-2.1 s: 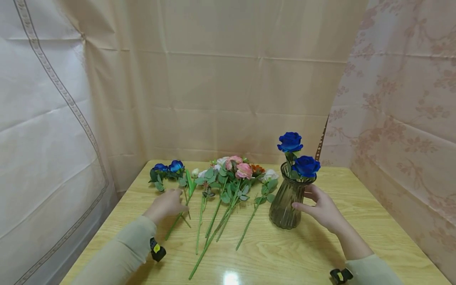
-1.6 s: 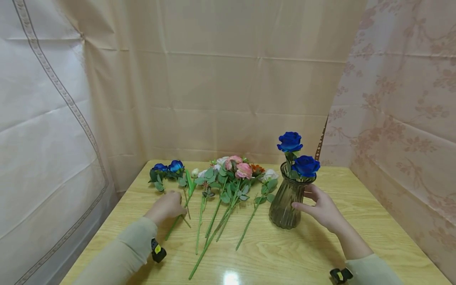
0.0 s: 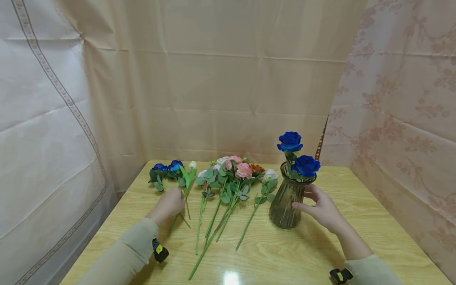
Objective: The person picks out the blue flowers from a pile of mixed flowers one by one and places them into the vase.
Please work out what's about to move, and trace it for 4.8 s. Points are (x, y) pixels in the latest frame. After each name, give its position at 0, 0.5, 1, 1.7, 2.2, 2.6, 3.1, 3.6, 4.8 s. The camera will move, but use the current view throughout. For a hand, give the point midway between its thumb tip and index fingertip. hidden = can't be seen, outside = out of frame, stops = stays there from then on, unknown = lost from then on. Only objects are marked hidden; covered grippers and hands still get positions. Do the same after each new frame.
white tulip: (188, 185) (189, 178) (197, 173) (208, 179) (211, 184) (213, 185) (218, 185) stops
left hand: (181, 201) (186, 192) (197, 188) (207, 195) (208, 198) (209, 200) (212, 202) (213, 192) (187, 174)

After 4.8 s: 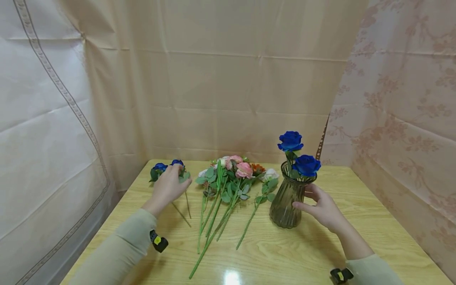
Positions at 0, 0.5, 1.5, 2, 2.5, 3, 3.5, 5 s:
blue rose: (156, 178) (156, 178) (160, 185) (159, 184) (164, 181) (165, 179) (168, 173) (194, 150)
left hand: (188, 173) (181, 184) (171, 204) (170, 204) (165, 204) (165, 202) (169, 195) (197, 182)

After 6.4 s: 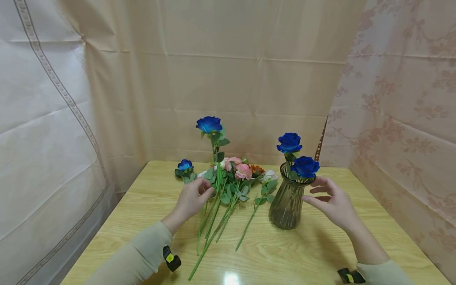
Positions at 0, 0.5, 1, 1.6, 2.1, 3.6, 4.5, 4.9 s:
blue rose: (214, 153) (216, 152) (218, 153) (224, 156) (231, 158) (245, 169) (249, 168) (254, 164)
left hand: (213, 189) (215, 189) (217, 190) (222, 194) (228, 197) (242, 206) (239, 203) (237, 199)
right hand: (307, 189) (305, 195) (288, 198) (261, 195) (251, 188) (244, 186) (248, 183) (253, 179)

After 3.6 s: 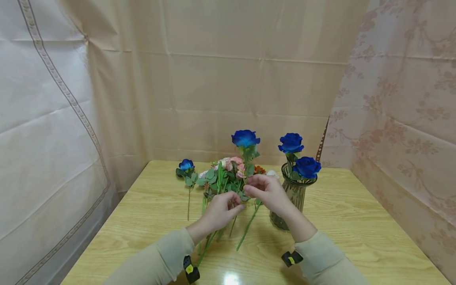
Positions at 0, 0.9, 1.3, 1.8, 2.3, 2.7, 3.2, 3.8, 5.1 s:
blue rose: (247, 169) (250, 168) (256, 164) (270, 157) (292, 140) (310, 129) (327, 123) (344, 114) (341, 119)
left hand: (244, 206) (241, 202) (239, 198) (242, 191) (247, 184) (251, 178) (258, 172) (266, 168) (276, 163)
right hand: (246, 185) (250, 183) (255, 179) (267, 171) (288, 154) (303, 142) (320, 133) (335, 126) (332, 130)

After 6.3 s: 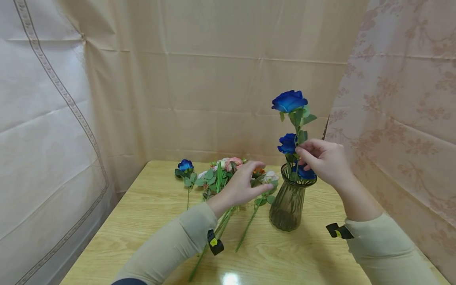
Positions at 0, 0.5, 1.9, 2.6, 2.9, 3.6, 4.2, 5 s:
blue rose: (297, 136) (287, 148) (285, 164) stops
left hand: (270, 174) (267, 181) (263, 183) (260, 181) (258, 184) (256, 188) (257, 193) (255, 198)
right hand: (297, 152) (292, 161) (292, 164) (304, 154) (307, 156) (311, 165) (303, 176) (295, 188)

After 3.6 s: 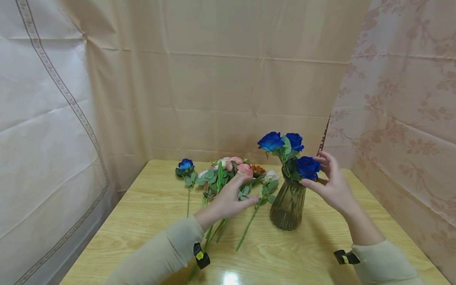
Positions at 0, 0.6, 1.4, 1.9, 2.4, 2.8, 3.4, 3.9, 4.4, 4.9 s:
left hand: (257, 188) (257, 193) (255, 198) (247, 192) (233, 179) (224, 171) (206, 163) (197, 168) (194, 185) (192, 200)
right hand: (312, 165) (304, 176) (296, 188) stops

